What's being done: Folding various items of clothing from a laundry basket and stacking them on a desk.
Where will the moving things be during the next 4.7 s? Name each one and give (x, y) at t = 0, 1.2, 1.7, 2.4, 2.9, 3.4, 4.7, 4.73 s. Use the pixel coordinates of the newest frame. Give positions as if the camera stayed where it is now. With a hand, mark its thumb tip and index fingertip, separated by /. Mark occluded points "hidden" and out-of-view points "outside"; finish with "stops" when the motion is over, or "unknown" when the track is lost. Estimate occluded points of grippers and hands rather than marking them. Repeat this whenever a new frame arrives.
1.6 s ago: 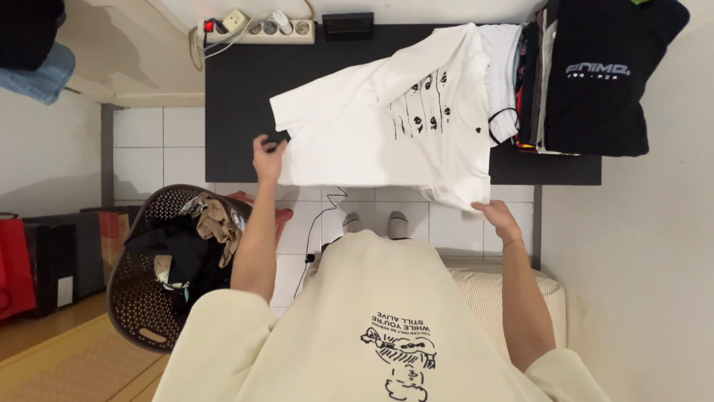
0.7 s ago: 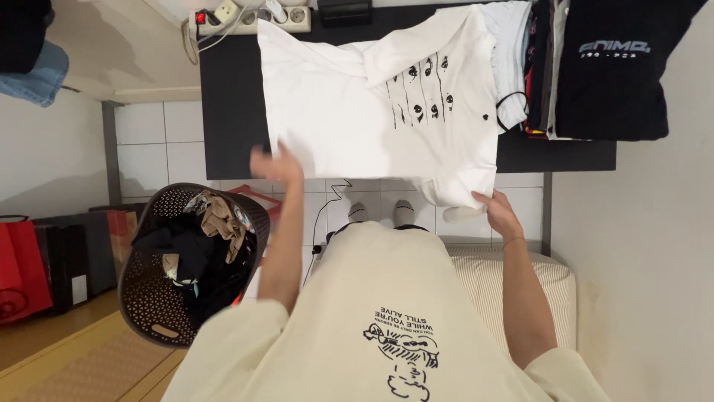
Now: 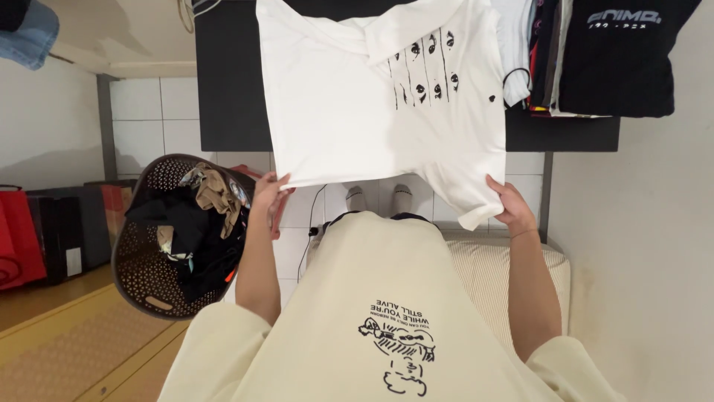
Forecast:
white T-shirt with eye print: (385, 100) (374, 77) (357, 81) (351, 105) (355, 90) (359, 62) (354, 69) (353, 68)
left hand: (289, 175)/(283, 174) (276, 129)/(265, 128) (255, 132)/(249, 132) (238, 122)/(229, 119) (252, 37)/(228, 17) (237, 20)/(233, 24) (228, 19)/(228, 17) (228, 19)/(228, 18)
right hand: (488, 175)/(479, 180) (476, 111)/(498, 104) (457, 111)/(468, 109) (444, 97)/(448, 85) (392, 49)/(404, 34) outside outside outside

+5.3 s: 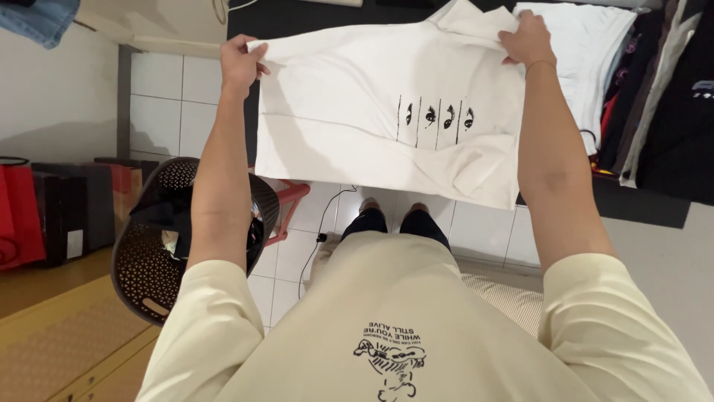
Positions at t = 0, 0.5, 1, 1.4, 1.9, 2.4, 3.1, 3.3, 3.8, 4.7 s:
white T-shirt with eye print: (388, 109) (385, 115) (395, 143) (395, 146) (391, 147) (388, 149) (396, 141) (392, 142) (379, 145) (378, 152)
left hand: (264, 44)/(262, 45) (252, 47)/(253, 47) (278, 116)/(275, 115) (279, 126)/(275, 119) (276, 129)/(276, 121) (426, 157)/(416, 113) (446, 162)/(449, 136) (442, 175)/(449, 149) (332, 153)/(316, 127) (277, 156)/(278, 143)

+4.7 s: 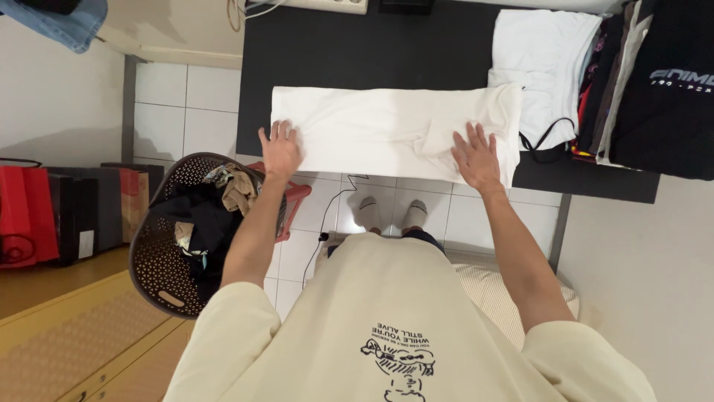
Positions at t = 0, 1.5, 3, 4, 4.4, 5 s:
white T-shirt with eye print: (395, 133) (399, 140) (456, 139) (450, 142) (474, 129) (409, 137)
left hand: (295, 140)/(296, 128) (297, 138)/(283, 137) (432, 154)/(416, 120) (412, 153)/(392, 119) (433, 164)/(482, 136) (386, 203)/(400, 202)
right hand: (452, 148)/(455, 131) (419, 146)/(432, 121) (506, 140)/(520, 115) (478, 158)/(499, 137) (504, 120)/(465, 126) (458, 125)/(445, 124)

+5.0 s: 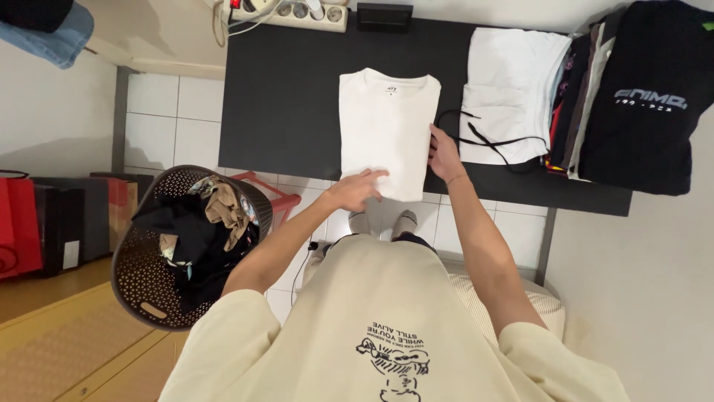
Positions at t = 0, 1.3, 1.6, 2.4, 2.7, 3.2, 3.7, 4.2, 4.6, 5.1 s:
white T-shirt with eye print: (387, 134) (389, 134) (395, 136) (483, 135) (631, 86) (649, 102) (639, 112) (629, 110) (643, 107) (622, 130)
left hand: (364, 197)/(379, 196) (349, 115)/(338, 119) (376, 132)/(359, 137) (499, 123)/(494, 105) (703, 34)/(688, 20) (694, 130)/(692, 92) (677, 149)/(682, 116) (702, 102)/(711, 64) (671, 175)/(670, 134) (463, 200)/(436, 179)
right hand: (434, 122)/(423, 123) (420, 121)/(434, 123) (413, 136)/(429, 135) (559, 134)/(558, 122) outside outside outside outside (696, 147)/outside (519, 191)/(537, 161)

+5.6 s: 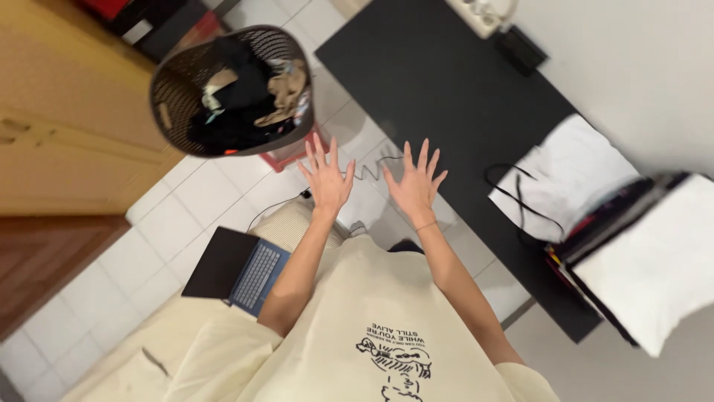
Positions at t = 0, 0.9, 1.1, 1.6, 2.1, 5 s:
black shorts with white logo: (226, 131) (226, 131) (226, 131) (208, 165) (176, 140) (414, 54)
left hand: (354, 164)/(332, 139) (243, 173)/(221, 164) (223, 174)/(205, 162) (195, 173)/(196, 167) (143, 147)/(140, 137) (380, 10)/(368, 0)
right hand: (384, 173)/(408, 144) (278, 155)/(285, 123) (261, 150)/(267, 122) (229, 177)/(233, 162) (199, 122)/(207, 122) unknown

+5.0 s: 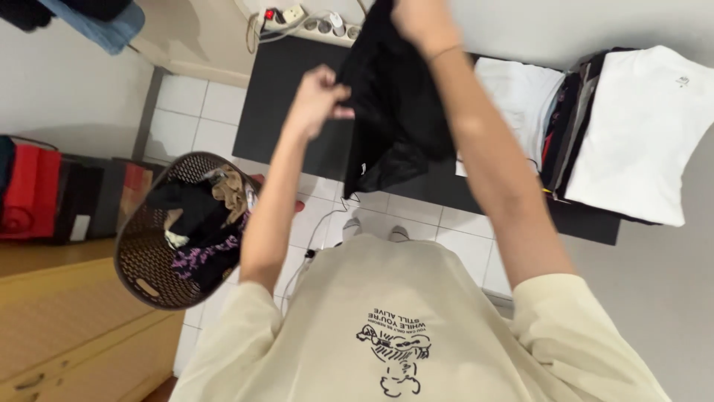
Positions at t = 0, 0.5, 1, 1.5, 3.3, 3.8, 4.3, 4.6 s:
black shorts with white logo: (396, 106) (373, 112) (388, 119) (390, 119) hidden (432, 64) (441, 16) (428, 92)
left hand: (348, 89)/(334, 87) (306, 147)/(299, 146) (325, 144)/(315, 142) (320, 137)/(325, 137) unknown

